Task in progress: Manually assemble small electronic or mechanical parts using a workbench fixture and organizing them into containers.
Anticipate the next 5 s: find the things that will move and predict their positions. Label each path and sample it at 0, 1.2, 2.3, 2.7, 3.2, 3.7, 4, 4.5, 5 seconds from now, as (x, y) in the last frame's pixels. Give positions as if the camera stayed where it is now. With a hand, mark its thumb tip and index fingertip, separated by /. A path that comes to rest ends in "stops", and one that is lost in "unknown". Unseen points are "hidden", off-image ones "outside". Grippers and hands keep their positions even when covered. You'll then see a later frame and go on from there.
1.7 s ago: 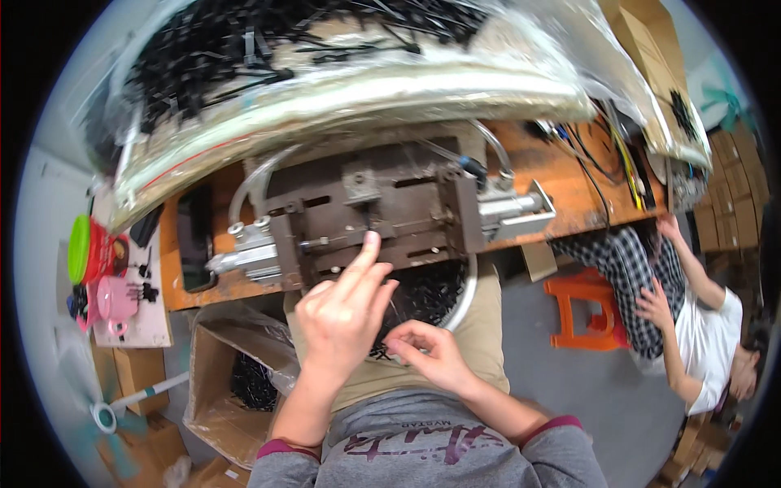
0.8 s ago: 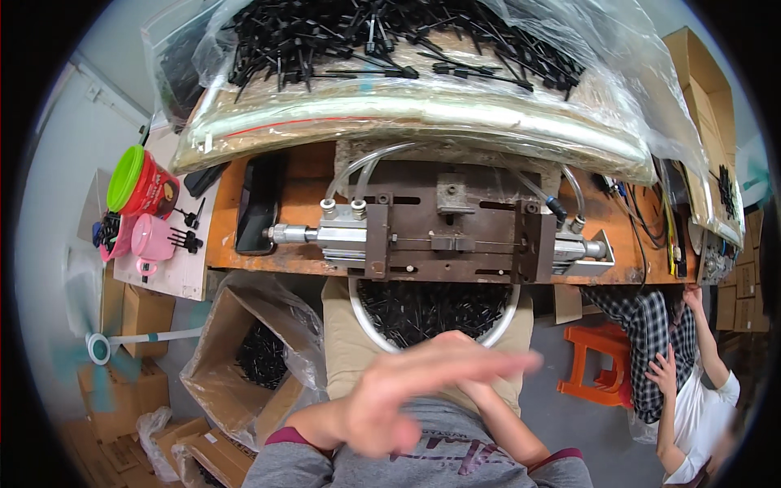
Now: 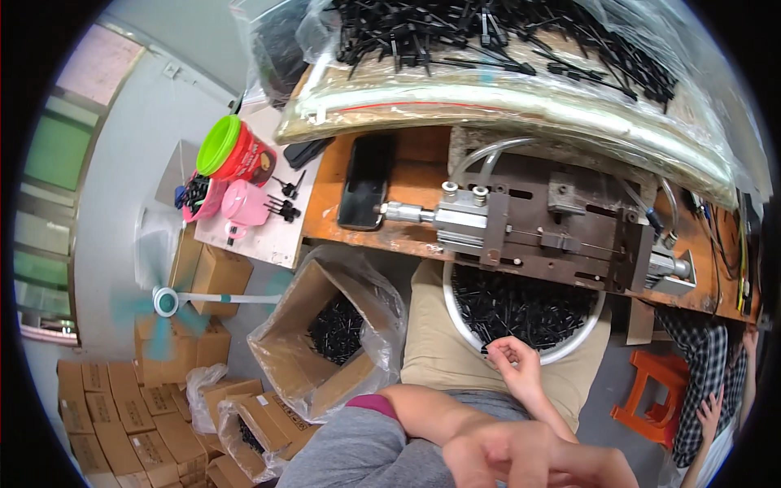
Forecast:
left hand: outside outside (505, 342)/(494, 340) (534, 304)/(537, 307) (552, 349)/(536, 316) (646, 484)/outside outside (565, 398)/outside (551, 432)/(538, 483)
right hand: (493, 350)/(492, 350) (507, 344)/(497, 350) (476, 337)/(473, 339) (482, 337)/(483, 338) (499, 333)/(499, 332) (502, 352)/(500, 348) stops

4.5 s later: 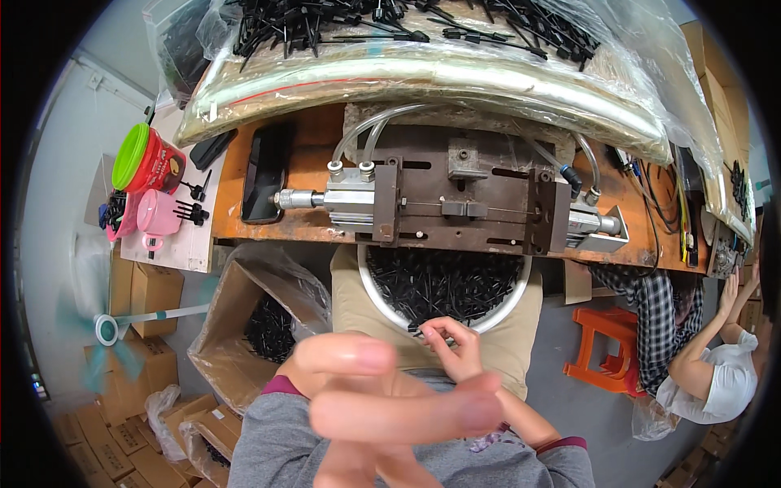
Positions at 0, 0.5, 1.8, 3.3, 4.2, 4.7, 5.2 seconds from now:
black plastic rod with a thick head: hidden hidden hidden hidden (466, 32) (469, 36) (516, 71)
left hand: (481, 378)/outside (465, 420)/(459, 478) outside (415, 271)/(420, 273) (423, 298)/(430, 297) (313, 354)/(352, 281) (408, 290)/(396, 246)
right hand: (426, 330)/(423, 329) (424, 332)/(421, 330) (420, 334)/(418, 332) (430, 329)/(428, 327) (515, 172)/(513, 167) (509, 42)/(484, 27) (504, 93)/(500, 68)

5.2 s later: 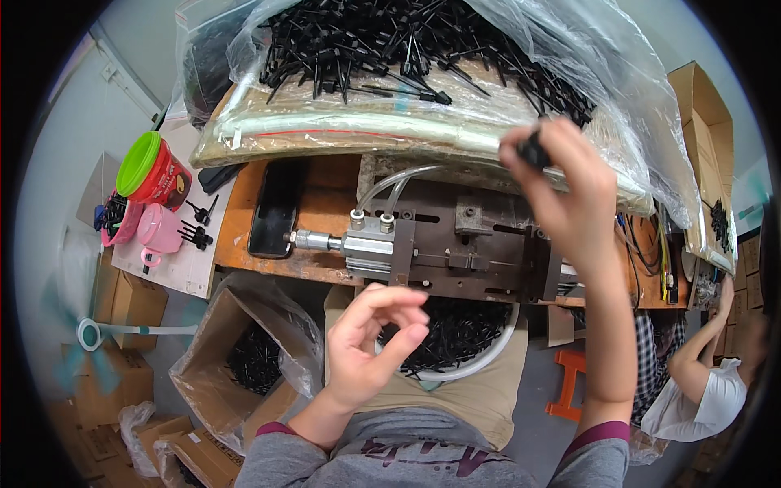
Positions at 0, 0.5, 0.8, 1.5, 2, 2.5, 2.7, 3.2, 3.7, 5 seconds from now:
black plastic rod with a thick head: (531, 149) (476, 302) (471, 259) (469, 255) (466, 272) hidden hidden hidden hidden hidden
black plastic rod with a thick head: (532, 151) (503, 274) (509, 311) (511, 328) (501, 317) (476, 289) (468, 259) (468, 253) hidden hidden
black plastic rod with a thick head: (535, 154) (550, 265) (551, 319) (535, 331) (524, 329) (537, 319) (544, 314) (520, 308) (470, 256) hidden
left hand: (421, 334)/(413, 295) (464, 347)/(473, 314) (460, 322)/(468, 302) (458, 314)/(462, 297) (481, 371)/(500, 349) (461, 340)/(475, 314) (460, 320)/(467, 300) (460, 314)/(463, 297) (447, 373)/(451, 358) outside
right hand: (516, 164)/(517, 143) (497, 306)/(497, 284) (521, 310)/(526, 297) (493, 329)/(510, 331) (485, 321)/(501, 326) (521, 311)/(512, 301) (570, 322)/(536, 292) (492, 355)/(518, 328) (474, 318)/(476, 301) (431, 379)/(431, 368)

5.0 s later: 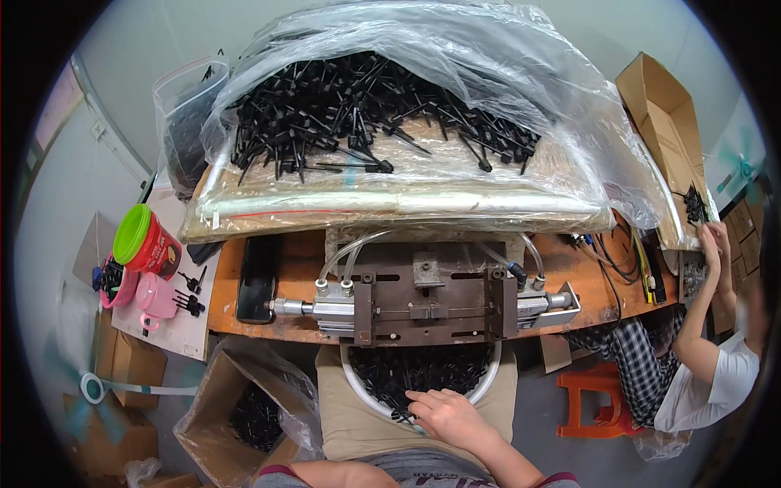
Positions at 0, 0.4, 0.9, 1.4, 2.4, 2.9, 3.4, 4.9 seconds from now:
left hand: outside outside (308, 472)/(301, 452) outside outside outside (337, 486)/outside (356, 348)/(340, 328)
right hand: (419, 422)/(416, 411) (423, 415)/(418, 410) (421, 416)/(419, 397) (405, 427)/(401, 409) stops

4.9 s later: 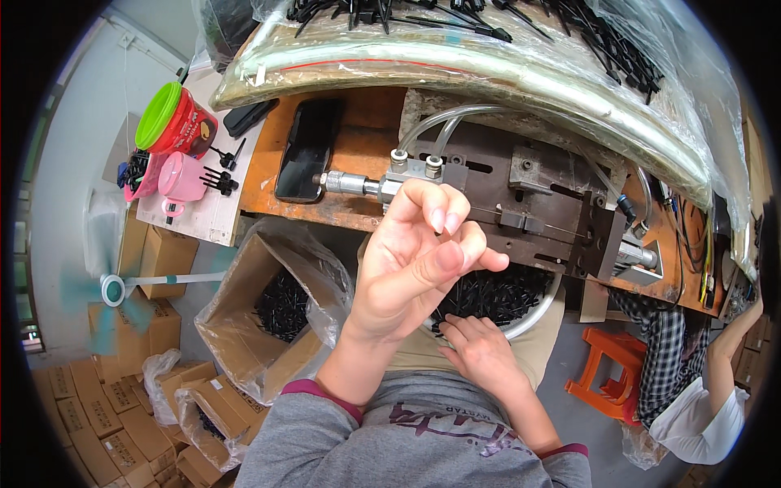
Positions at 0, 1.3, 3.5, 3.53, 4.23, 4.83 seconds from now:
left hand: (454, 254)/(429, 220) (484, 311)/(442, 238) (432, 311)/(416, 268) (432, 310)/(415, 269) (425, 303)/(415, 271) (415, 315)/(413, 292)
right hand: (446, 352)/(446, 328) (444, 354)/(445, 332) (362, 313)/(363, 304) (362, 324)/(362, 313) (360, 322)/(365, 314) (365, 348)/(364, 340)

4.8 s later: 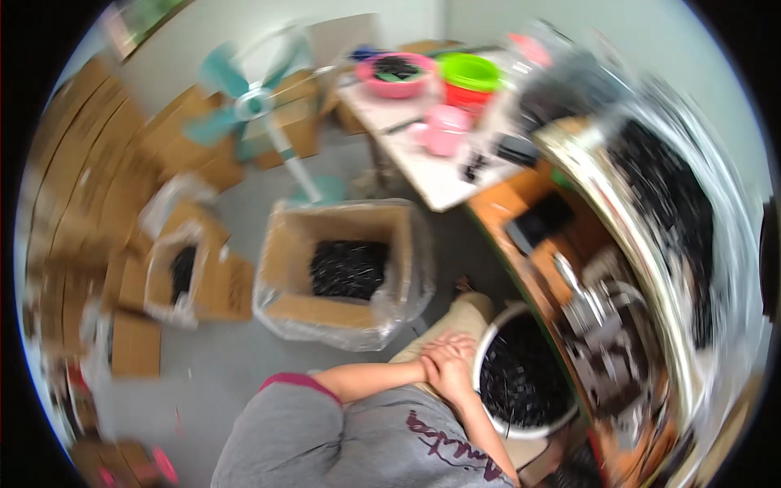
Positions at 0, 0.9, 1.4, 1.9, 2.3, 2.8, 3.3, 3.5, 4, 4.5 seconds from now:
bunch of black plastic rods: hidden (685, 219) (672, 236) (686, 270) (689, 295) (687, 304) stops
left hand: (458, 372)/(472, 356) (460, 363)/(469, 353) (459, 361)/(469, 352) (459, 360)/(468, 352) (457, 359)/(466, 350) (509, 400)/(519, 397) (613, 477)/(649, 475) (597, 470)/(638, 476) (588, 476)/(629, 466) (562, 473)/(631, 473)
right hand: (425, 363)/(427, 357) (672, 207)/(698, 223) (661, 217)/(695, 208) (679, 283)/(696, 241) (686, 309)/(703, 270) (616, 432)/(640, 415) (555, 420)/(576, 408) (562, 420)/(583, 408) outside unknown

